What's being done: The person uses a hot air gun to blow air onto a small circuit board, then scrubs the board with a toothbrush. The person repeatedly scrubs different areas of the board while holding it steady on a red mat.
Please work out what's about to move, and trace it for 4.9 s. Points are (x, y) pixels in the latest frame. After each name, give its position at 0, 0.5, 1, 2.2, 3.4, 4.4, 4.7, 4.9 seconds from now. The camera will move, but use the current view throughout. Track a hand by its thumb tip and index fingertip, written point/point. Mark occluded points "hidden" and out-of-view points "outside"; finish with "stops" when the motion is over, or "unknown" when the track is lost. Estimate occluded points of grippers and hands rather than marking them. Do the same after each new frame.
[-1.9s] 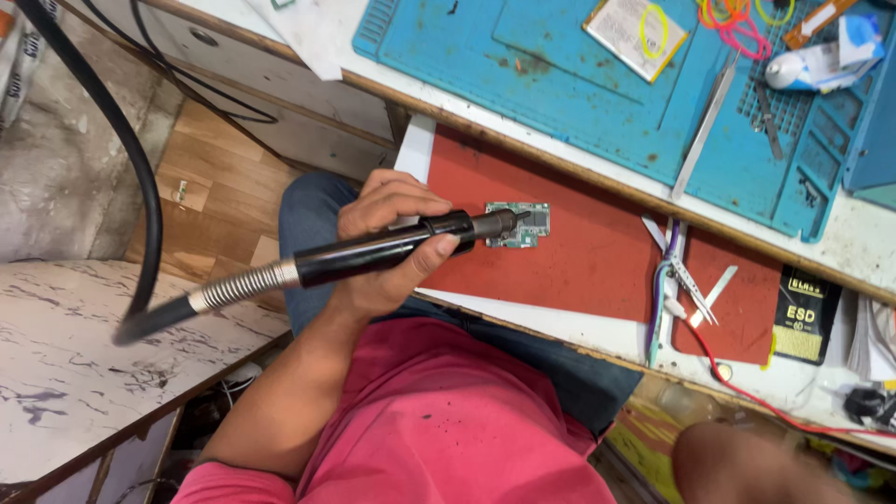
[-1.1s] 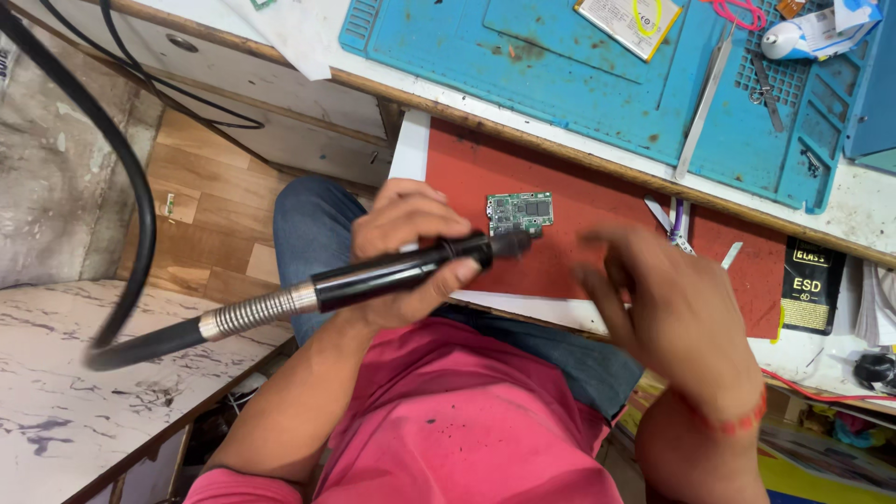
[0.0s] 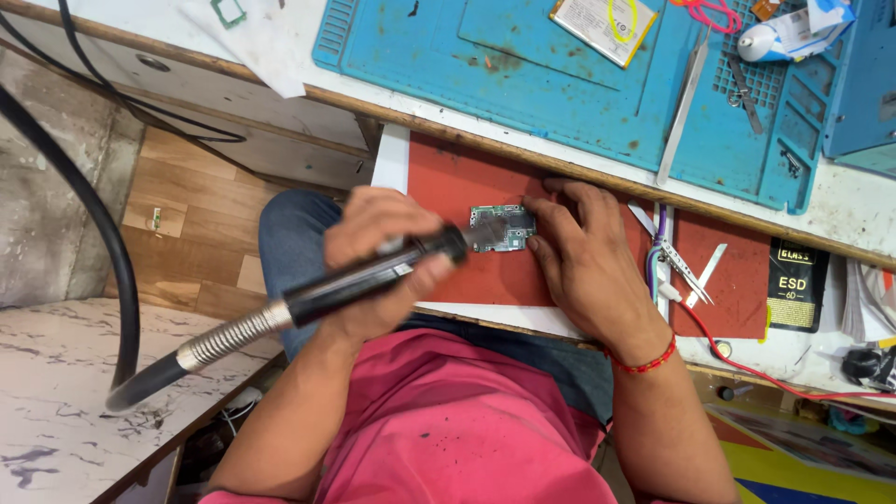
black hot air gun with hose: (371, 279) (384, 290) (384, 295) (392, 302) (379, 289) (367, 275) (380, 284) (374, 282)

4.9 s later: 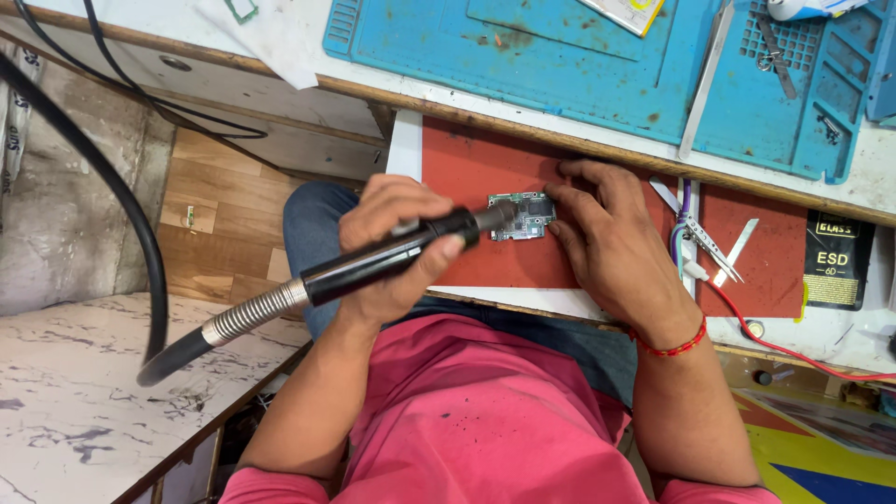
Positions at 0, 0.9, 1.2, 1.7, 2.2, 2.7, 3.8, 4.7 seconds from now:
black hot air gun with hose: (388, 259) (374, 262) (395, 280) (390, 275) (376, 261) (371, 266) (451, 322) outside
left hand: (466, 252)/(450, 220) (445, 249)/(432, 220) (467, 262)/(449, 226) (463, 254)/(446, 222) (459, 251)/(445, 220) (451, 249)/(434, 217) (518, 313)/(487, 249) outside
right hand: (552, 229)/(550, 186) (553, 228)/(551, 185) (547, 234)/(542, 191) (543, 238)/(536, 196) (541, 237)/(535, 195) (550, 226)/(550, 188) (511, 288)/(510, 225) (582, 236)/(618, 204)

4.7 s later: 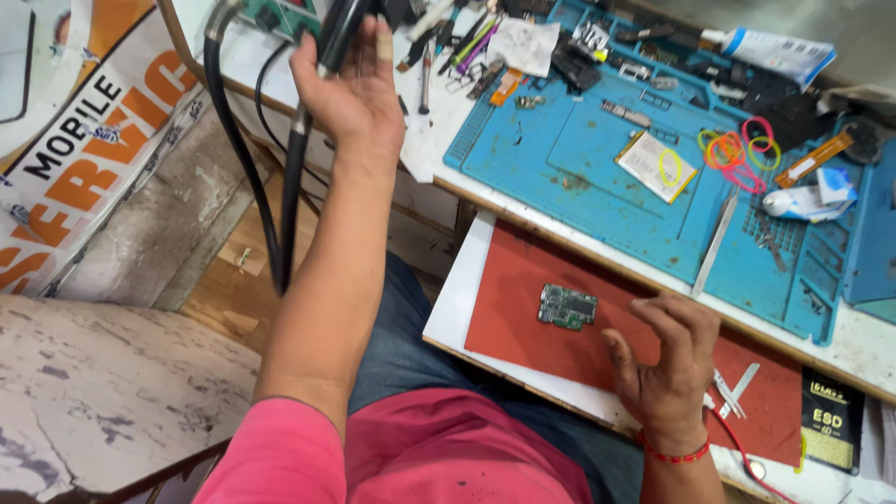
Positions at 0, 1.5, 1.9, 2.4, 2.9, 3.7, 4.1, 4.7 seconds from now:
black hot air gun with hose: (342, 28) (390, 70) stops
purple toothbrush: (683, 368) (683, 368) (702, 357) (649, 352) (623, 317) (572, 331) (570, 337) (606, 322)
left hand: (301, 42)/(344, 23) (570, 335)/(570, 289) (568, 334)/(569, 288) (569, 326)/(563, 283) (563, 322)/(557, 276) (558, 325)/(545, 282) (553, 327)/(542, 285) (558, 338)/(545, 295)
right hand: (605, 329)/(639, 308) (727, 365)/(752, 359) (700, 359)/(721, 359) (653, 370)/(658, 349) (624, 367)/(609, 308) (614, 368)/(591, 317) stops

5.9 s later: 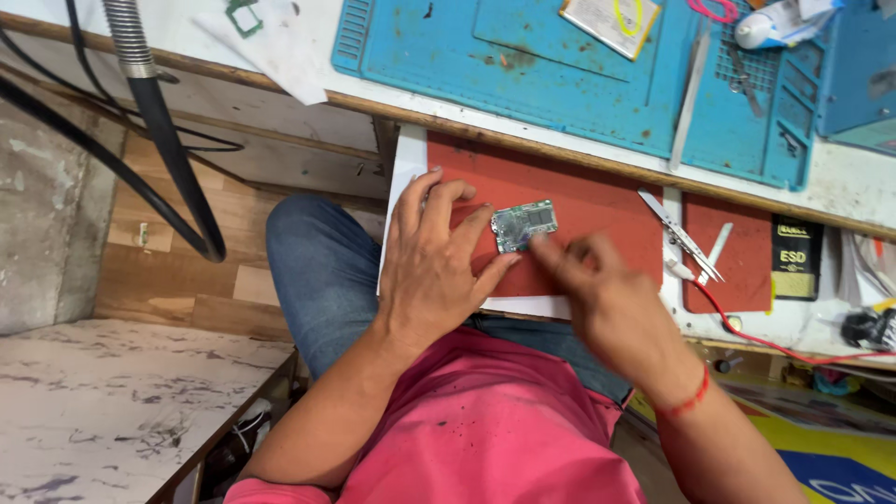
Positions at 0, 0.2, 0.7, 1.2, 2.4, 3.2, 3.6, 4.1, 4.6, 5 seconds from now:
purple toothbrush: (539, 244) (520, 233) (535, 257) (563, 223) (546, 227) (557, 234) (559, 228) (569, 218) (558, 225) (576, 207)
left hand: (510, 261)/(488, 209) (506, 260)/(485, 204) (513, 260)/(492, 215) (517, 256)/(494, 211) (515, 259)/(489, 210) (524, 261)/(498, 184) (521, 261)/(502, 178) (522, 257)/(501, 206) stops
right hand: (579, 282)/(539, 233) (572, 286)/(529, 237) (592, 280)/(551, 233) (598, 286)/(564, 237) (587, 286)/(548, 238) (584, 285)/(555, 236) (584, 287)/(550, 237) (590, 279)/(559, 228) (594, 274)/(559, 232) (591, 269)/(558, 220)

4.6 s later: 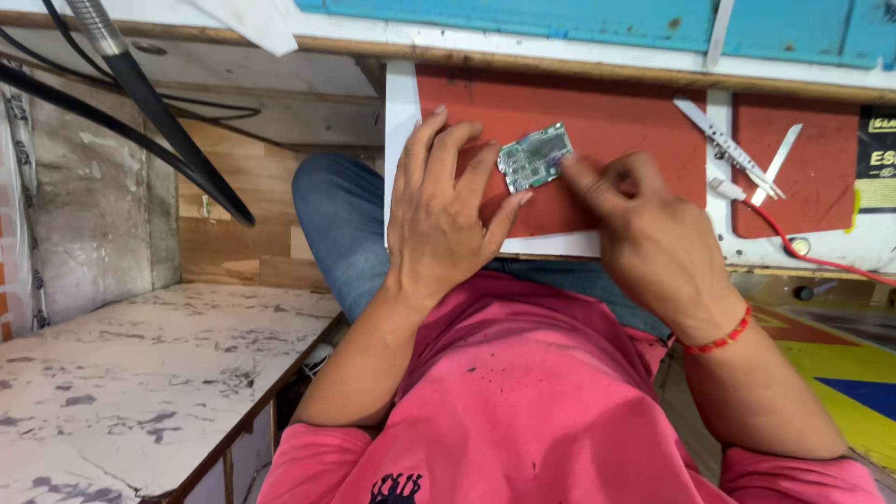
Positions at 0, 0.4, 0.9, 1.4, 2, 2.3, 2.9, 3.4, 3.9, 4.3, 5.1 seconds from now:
purple toothbrush: (563, 164) (580, 139) (561, 149) (539, 194) (575, 145) (533, 185) (534, 150) (544, 189) (532, 154) (526, 175) (562, 149)
right hand: (608, 215)/(564, 171) (602, 209)/(559, 157) (610, 209)/(560, 160) (609, 217)/(562, 173) (610, 206)/(562, 161) (601, 203)/(553, 162) (596, 206)/(538, 162) (586, 215)/(537, 171) (585, 218)/(534, 165) (578, 216)/(532, 164) (601, 210)/(556, 164)

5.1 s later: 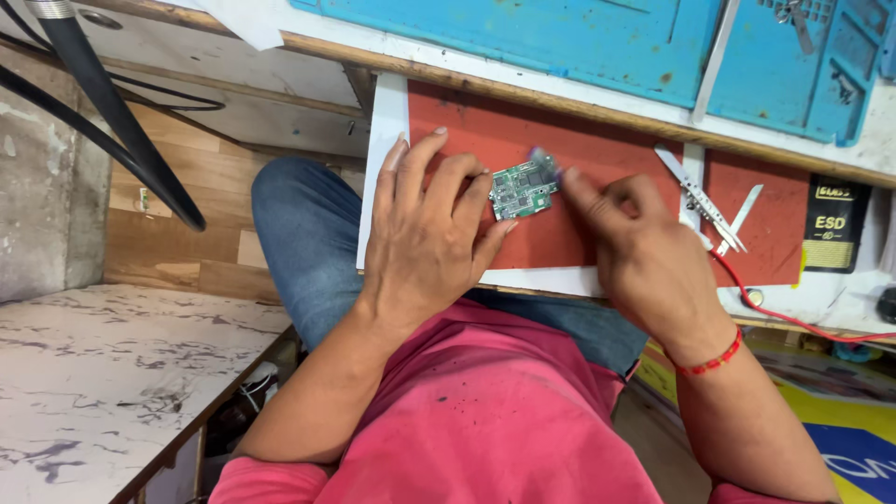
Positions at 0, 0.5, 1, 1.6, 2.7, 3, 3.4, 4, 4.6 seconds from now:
small green circuit board: (524, 188) (520, 187) (525, 179) (521, 184) (525, 179) (530, 187) (533, 205) (536, 198) (539, 185)
purple toothbrush: (561, 179) (527, 220) (538, 202) (534, 206) (559, 172) (562, 183) (563, 204) (551, 211) (546, 206)
left hand: (510, 226)/(485, 178) (504, 223)/(483, 176) (505, 224)/(482, 178) (504, 228)/(484, 181) (515, 223)/(488, 170) (516, 233)/(493, 175) (517, 245)/(491, 190) (517, 236)/(493, 181) (520, 230)/(494, 175)
right hand: (594, 242)/(555, 194) (589, 245)/(549, 199) (600, 252)/(551, 197) (592, 251)/(547, 199) (588, 243)/(549, 189) (597, 250)/(561, 187) (597, 268)/(560, 206) (601, 259)/(559, 199) (595, 255)/(557, 196)

